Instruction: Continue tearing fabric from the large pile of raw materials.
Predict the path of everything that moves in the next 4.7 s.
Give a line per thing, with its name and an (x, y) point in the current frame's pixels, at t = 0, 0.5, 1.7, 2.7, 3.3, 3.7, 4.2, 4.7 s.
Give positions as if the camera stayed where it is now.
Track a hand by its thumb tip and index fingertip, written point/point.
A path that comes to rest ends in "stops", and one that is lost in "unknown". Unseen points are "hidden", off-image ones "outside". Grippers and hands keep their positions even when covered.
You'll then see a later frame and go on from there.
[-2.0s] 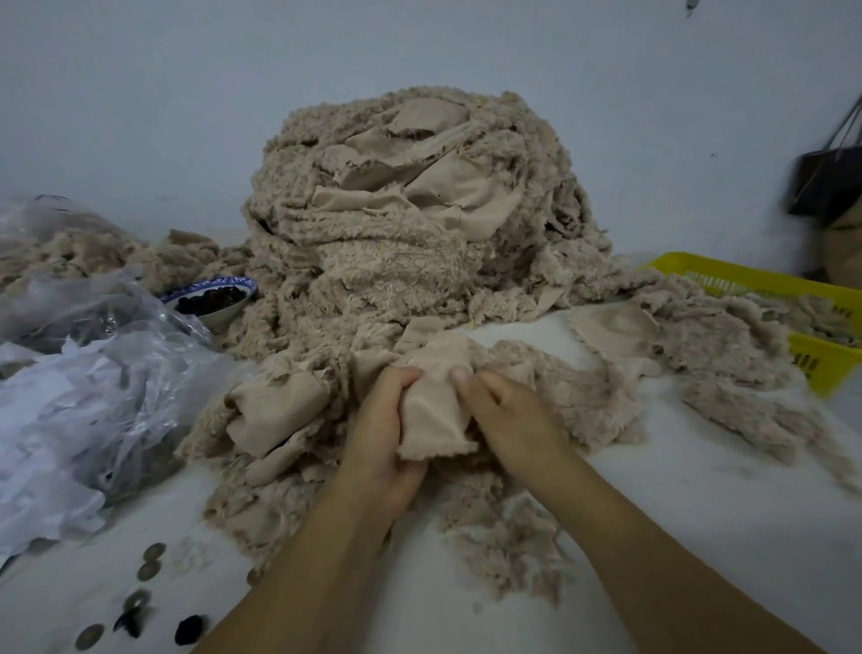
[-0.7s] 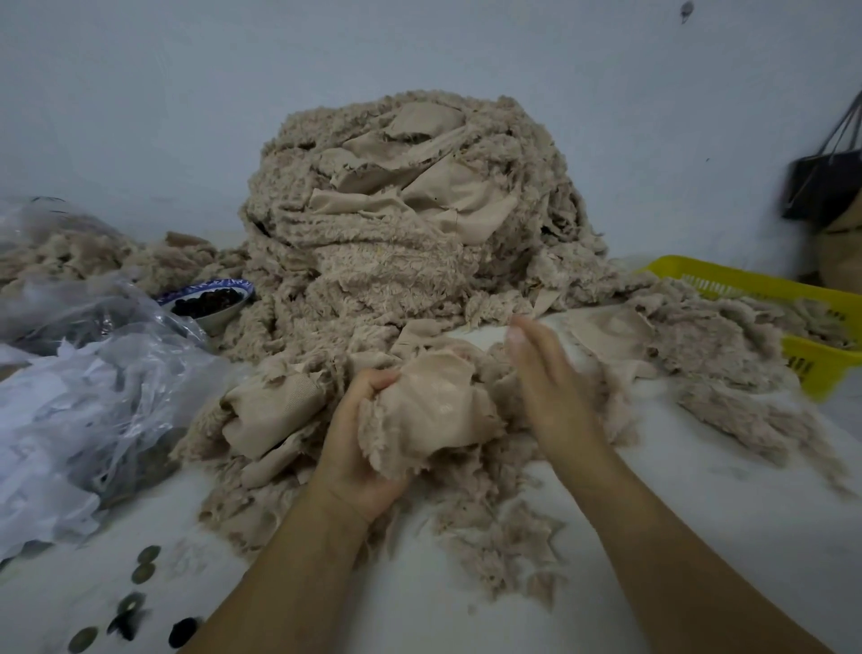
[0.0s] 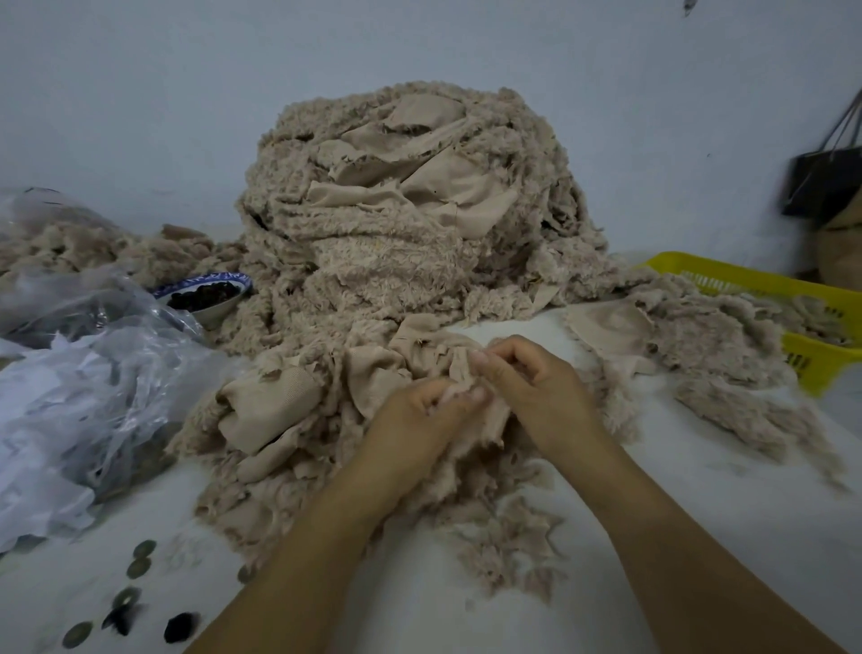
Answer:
beige plush fabric piece: (461, 418) (444, 401) (475, 428) (420, 425) (672, 306) stops
beige plush fabric piece: hidden hidden hidden hidden (447, 380) (435, 365) (443, 378) (503, 375)
left hand: (492, 383)/(478, 413) (390, 343)/(400, 350) (461, 356)/(478, 374) (390, 344)/(432, 349) (386, 349)/(415, 348) (420, 358)/(457, 380) (438, 377)/(450, 368) (403, 359)/(373, 352)
right hand: (469, 351)/(471, 370) (508, 349)/(504, 375) (494, 332)/(463, 359) (504, 324)/(502, 350) (526, 328)/(525, 321) (439, 382)/(411, 399) (447, 370)/(442, 377) (550, 321)/(534, 323)

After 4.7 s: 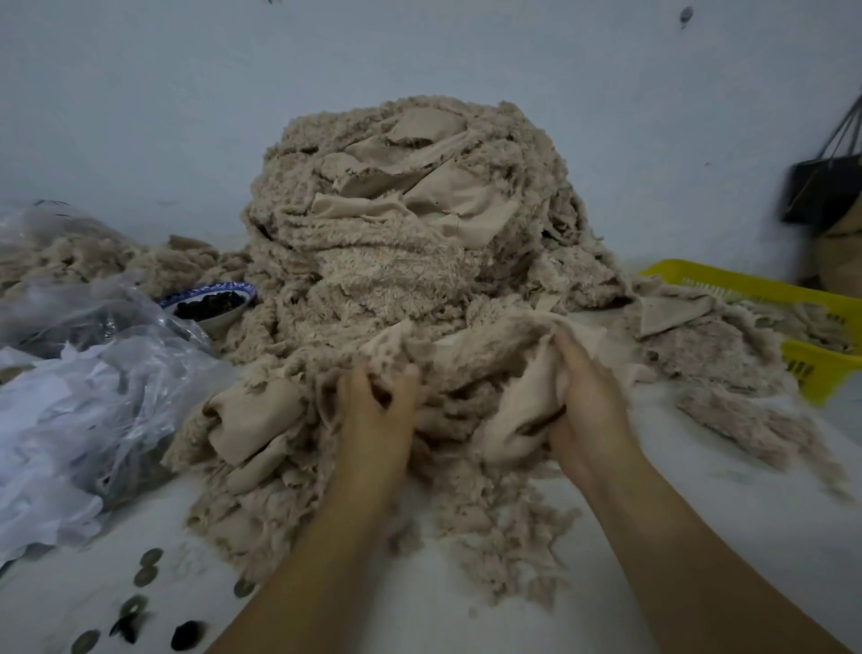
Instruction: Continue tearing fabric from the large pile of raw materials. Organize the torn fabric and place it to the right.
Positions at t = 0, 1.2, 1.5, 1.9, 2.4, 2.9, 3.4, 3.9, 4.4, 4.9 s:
beige plush fabric piece: (505, 384) (473, 448) (457, 435) (466, 429) (460, 425) (481, 438) (464, 432) (459, 430) (458, 442) (495, 412)
left hand: (406, 368)/(376, 361) (410, 351)/(489, 378) (416, 361)/(440, 348) (472, 403)/(453, 420) (441, 376)/(463, 376) (467, 395)/(481, 379) (415, 368)/(436, 348) (435, 361)/(418, 314) (388, 347)/(420, 343) (487, 391)/(493, 402)
right hand: (551, 330)/(535, 332) (445, 395)/(450, 426) (469, 372)/(447, 395) (481, 361)/(463, 379) (468, 372)/(452, 375) (539, 370)/(510, 372) (548, 366)/(539, 373) (521, 339)/(521, 328) (447, 385)/(479, 429) (514, 334)/(487, 350)

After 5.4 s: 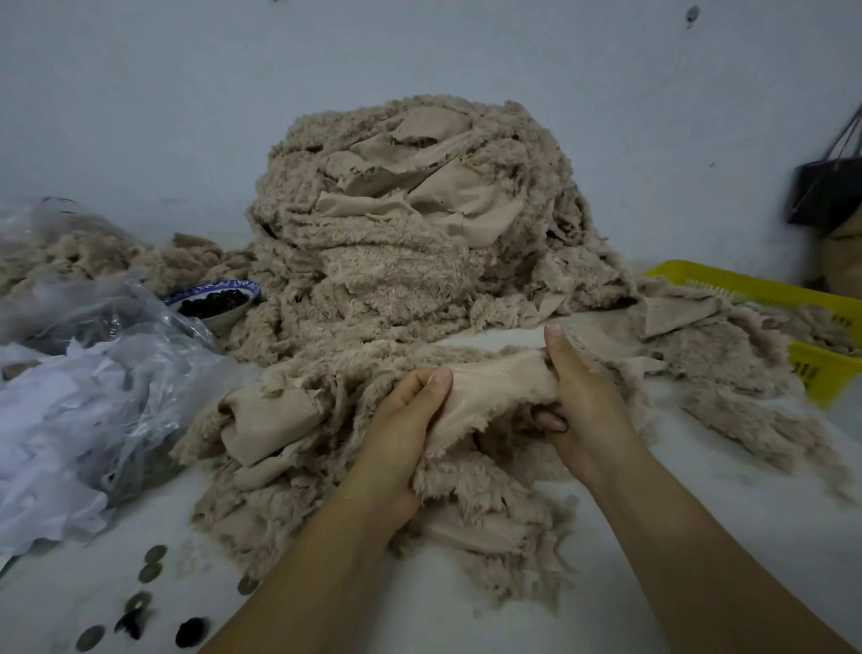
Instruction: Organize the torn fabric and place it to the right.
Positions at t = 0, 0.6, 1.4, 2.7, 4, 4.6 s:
beige plush fabric piece: (485, 425) (487, 412) (533, 301) stops
beige plush fabric piece: hidden hidden (430, 403) (437, 391) (436, 409) (529, 389)
left hand: (453, 376)/(467, 381) (395, 357)/(429, 376) (423, 375)/(430, 386) (417, 372)/(451, 368) (399, 359)/(418, 365) (403, 346)/(464, 370)
right hand: (548, 321)/(530, 358) (523, 337)/(508, 343) (449, 422)/(434, 450) (449, 395)/(450, 353) (465, 406)/(461, 416) (555, 336)/(554, 319)

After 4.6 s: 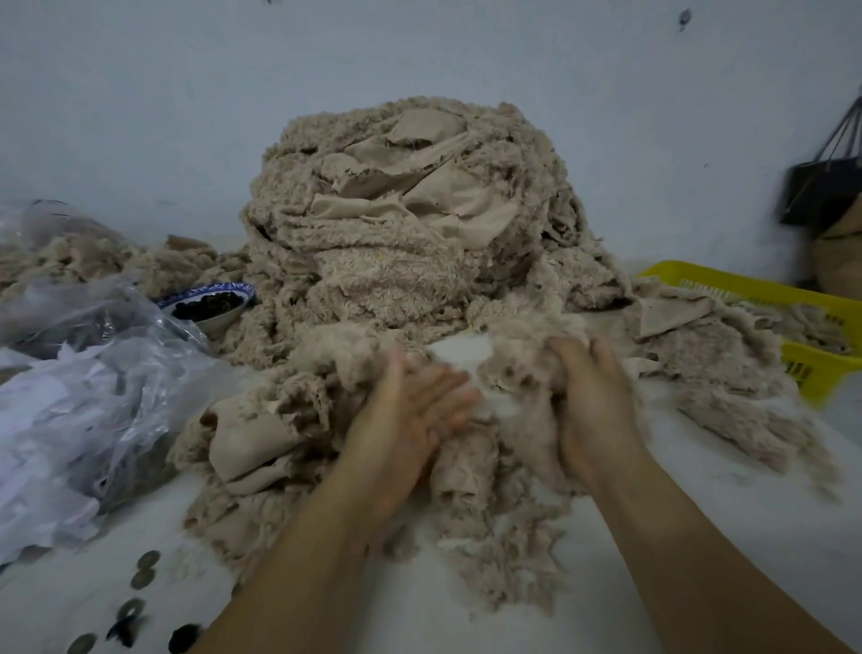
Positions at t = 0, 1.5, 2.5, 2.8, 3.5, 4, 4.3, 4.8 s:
beige plush fabric piece: (525, 391) (451, 440) (481, 446) (476, 430) (427, 404) (437, 389) (446, 383) (458, 392)
left hand: (399, 349)/(460, 372) (389, 352)/(439, 359) (458, 386)/(486, 383) (415, 360)/(456, 367) (362, 360)/(426, 353) (465, 369)/(495, 395) (385, 354)/(410, 350) (405, 365)/(419, 375)
right hand: (551, 338)/(550, 321) (577, 349)/(581, 361) (464, 369)/(455, 380) (548, 337)/(548, 375) (449, 385)/(438, 399) (478, 368)/(465, 360) (475, 395)/(467, 400) (509, 350)/(473, 360)

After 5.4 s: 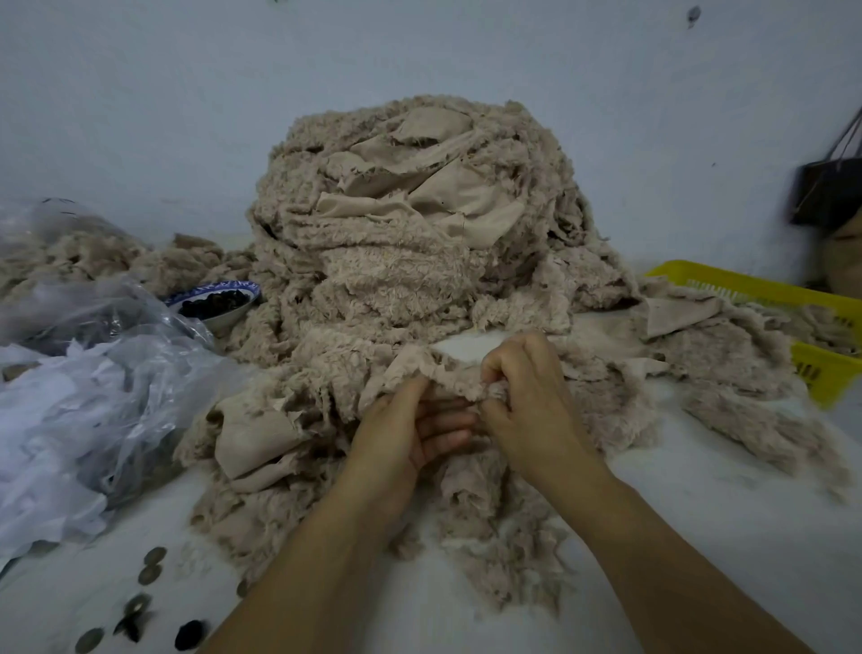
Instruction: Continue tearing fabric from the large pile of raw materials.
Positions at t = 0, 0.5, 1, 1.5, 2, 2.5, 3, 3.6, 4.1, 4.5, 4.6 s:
beige plush fabric piece: (447, 378) (429, 378) (452, 396) (446, 403) (447, 413) (464, 401) (478, 417) (458, 394) (425, 392) (451, 382) (450, 384)
left hand: (428, 369)/(459, 388) (415, 375)/(415, 348) (448, 360)/(481, 384) (440, 367)/(463, 382) (408, 354)/(441, 370) (407, 358)/(437, 367) (413, 361)/(433, 372) (358, 354)/(376, 363) (464, 396)/(480, 367) (436, 359)/(443, 368) (435, 361)/(449, 368)
right hand: (495, 395)/(488, 383) (450, 415)/(486, 450) (476, 372)/(478, 391) (472, 362)/(474, 381) (519, 332)/(504, 368) (502, 364)/(512, 389) (521, 340)/(492, 361) (582, 339)/(567, 343) (477, 357)/(473, 376) (477, 382)/(476, 399) (465, 397)/(451, 399)

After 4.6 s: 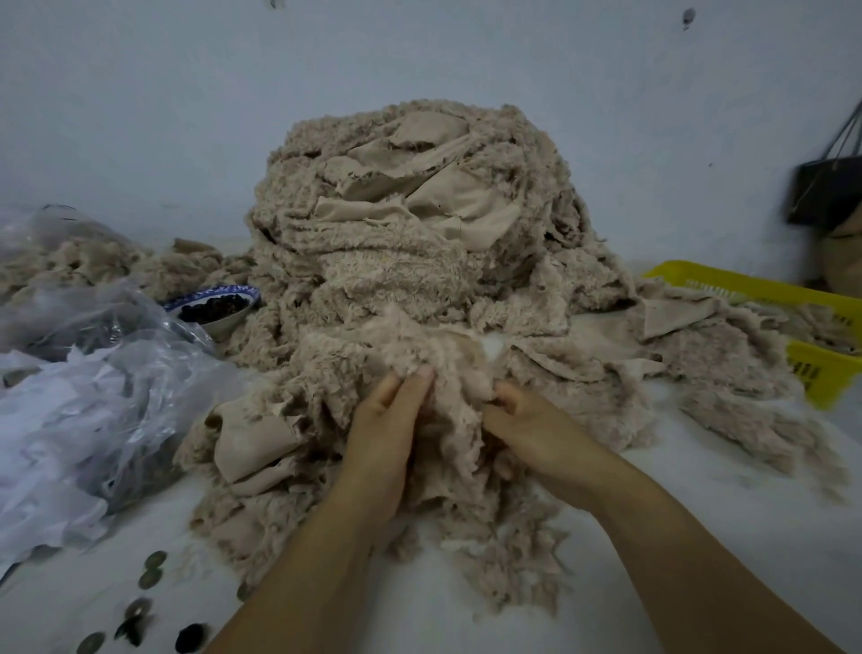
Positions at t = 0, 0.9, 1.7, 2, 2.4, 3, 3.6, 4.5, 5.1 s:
beige plush fabric piece: (447, 388) (578, 299) stops
beige plush fabric piece: hidden (427, 379) (466, 399) (500, 379) (457, 380) (464, 424) (422, 379) (450, 400) (431, 387)
left hand: (433, 365)/(447, 371) (475, 408)/(485, 399) (424, 396)/(442, 391) (394, 384)/(399, 387) (479, 380)/(484, 406) (458, 382)/(490, 391) (360, 359)/(412, 345) (324, 376)/(370, 359) (352, 354)/(378, 339)
right hand: (463, 401)/(449, 402) (465, 368)/(438, 371) (477, 361)/(466, 369) (590, 323)/(585, 327) (442, 417)/(439, 425) (464, 403)/(446, 365) (456, 404)/(460, 409) (544, 400)/(545, 376) (501, 382)/(499, 353)

